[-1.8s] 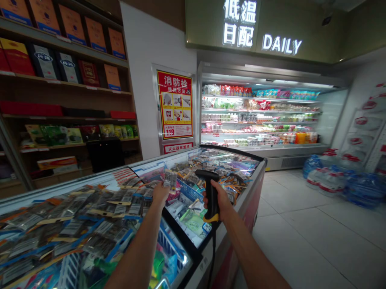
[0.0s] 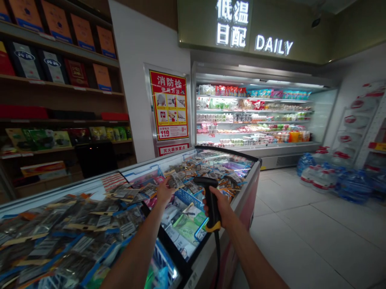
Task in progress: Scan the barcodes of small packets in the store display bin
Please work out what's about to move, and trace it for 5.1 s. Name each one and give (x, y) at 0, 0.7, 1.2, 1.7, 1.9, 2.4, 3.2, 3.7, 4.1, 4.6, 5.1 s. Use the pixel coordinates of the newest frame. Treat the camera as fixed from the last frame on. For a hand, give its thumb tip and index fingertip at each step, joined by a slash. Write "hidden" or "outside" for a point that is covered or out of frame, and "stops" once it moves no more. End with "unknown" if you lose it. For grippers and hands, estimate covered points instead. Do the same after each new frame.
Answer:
black and yellow barcode scanner: (210, 201) (208, 204) (213, 202) (231, 200) (232, 200) (220, 204) (210, 202) (206, 205) (206, 202) (218, 199) (231, 199)
small clear snack packet with tan edge: hidden (155, 180) (136, 190) hidden hidden hidden hidden hidden hidden hidden hidden
small clear snack packet with barcode: hidden hidden hidden hidden hidden (186, 196) (183, 188) (181, 188) (180, 187) (150, 185) hidden
right hand: (210, 187)/(205, 194) (206, 188)/(201, 196) (213, 187)/(208, 194) (231, 187)/(226, 193) (232, 188)/(227, 193) (220, 189)/(215, 196) (210, 186)/(205, 195) (205, 187)/(198, 195) (205, 185)/(198, 193) (217, 185)/(213, 192) (230, 186)/(226, 192)

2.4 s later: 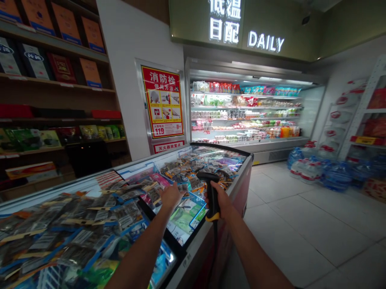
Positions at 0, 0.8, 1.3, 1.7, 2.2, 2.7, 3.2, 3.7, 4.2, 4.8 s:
black and yellow barcode scanner: (212, 194) (203, 192) (199, 195) (199, 193) (210, 190) (222, 189) (226, 194) (223, 194) (217, 197) (205, 198)
small clear snack packet with barcode: (182, 190) (178, 182) (176, 183) (175, 182) (146, 181) hidden hidden hidden hidden hidden
small orange-edged snack packet: hidden hidden hidden hidden hidden hidden hidden (198, 182) (181, 177) (170, 176)
left hand: (184, 191)/(177, 185) (177, 188)/(170, 174) (174, 188)/(167, 174) (173, 188)/(167, 173) (142, 185)/(143, 175) (130, 188)/(130, 181) (200, 188)/(194, 179) (201, 186)/(193, 177) (182, 186)/(179, 174) (168, 185)/(165, 171)
right hand: (211, 181)/(207, 187) (202, 178)/(197, 186) (197, 179)/(192, 187) (197, 177)/(191, 185) (209, 177)/(205, 184) (221, 178)/(217, 183) (224, 182)/(221, 189) (222, 182)/(219, 188) (215, 183)/(211, 189) (203, 183)/(198, 191)

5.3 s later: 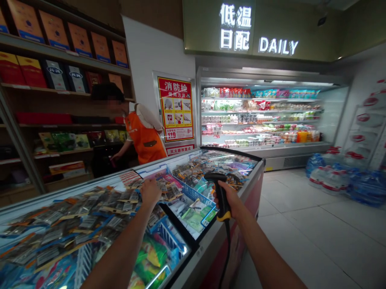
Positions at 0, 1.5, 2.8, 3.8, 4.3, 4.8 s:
black and yellow barcode scanner: (220, 194) (229, 196) (211, 191) (225, 188) (221, 189) (219, 189)
small orange-edged snack packet: hidden (199, 185) (150, 177) (160, 186) stops
left hand: (157, 187)/(157, 181) (196, 188)/(196, 186) (146, 182)/(145, 181) (202, 182)/(201, 177) (194, 185)/(193, 182) unknown
right hand: (219, 181)/(214, 188) (227, 184)/(223, 190) (210, 179)/(207, 185) (223, 177)/(221, 182) (220, 179)/(217, 184) (218, 178)/(216, 183)

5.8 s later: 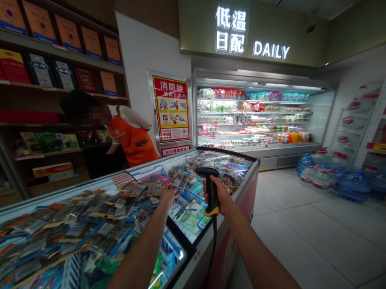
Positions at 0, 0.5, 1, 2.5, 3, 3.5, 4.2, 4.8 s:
black and yellow barcode scanner: (211, 189) (207, 191) (202, 193) (217, 190) (216, 193) (212, 191) (209, 192) (214, 192)
small blue-edged snack packet: (176, 186) (132, 190) (110, 198) hidden hidden hidden hidden hidden
small clear snack packet with barcode: hidden hidden hidden hidden hidden (189, 182) (165, 186) hidden
left hand: (178, 189)/(175, 185) (133, 193)/(133, 191) (114, 201)/(111, 198) (192, 184)/(195, 180) unknown
right hand: (211, 176)/(205, 183) (207, 179)/(203, 185) (202, 180)/(198, 187) (216, 179)/(213, 184) (216, 180)/(212, 187) (211, 178)/(206, 184) (208, 180)/(204, 186) (213, 180)/(210, 186)

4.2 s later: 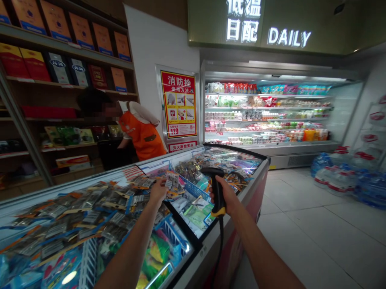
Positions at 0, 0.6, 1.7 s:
black and yellow barcode scanner: (217, 189) (221, 189) (227, 192)
left hand: (168, 189)/(169, 181) (146, 187)/(142, 178) (194, 184)/(195, 181)
right hand: (216, 176)/(211, 182) (221, 177)/(218, 183) (226, 180)/(223, 186)

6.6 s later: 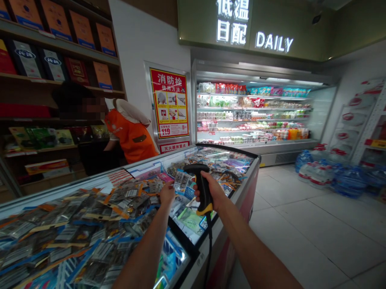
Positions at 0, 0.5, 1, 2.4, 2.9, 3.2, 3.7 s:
black and yellow barcode scanner: (202, 186) (202, 186) (207, 188) (233, 185) (220, 189) (217, 189) (215, 190)
small brown snack packet: hidden hidden hidden (194, 170) (186, 176) (182, 175) (156, 178)
right hand: (201, 172)/(195, 180) (201, 172)/(195, 180) (206, 176)/(202, 183) (232, 173)/(229, 179) (219, 174)/(213, 182) (216, 175)/(211, 183) (214, 175)/(210, 183)

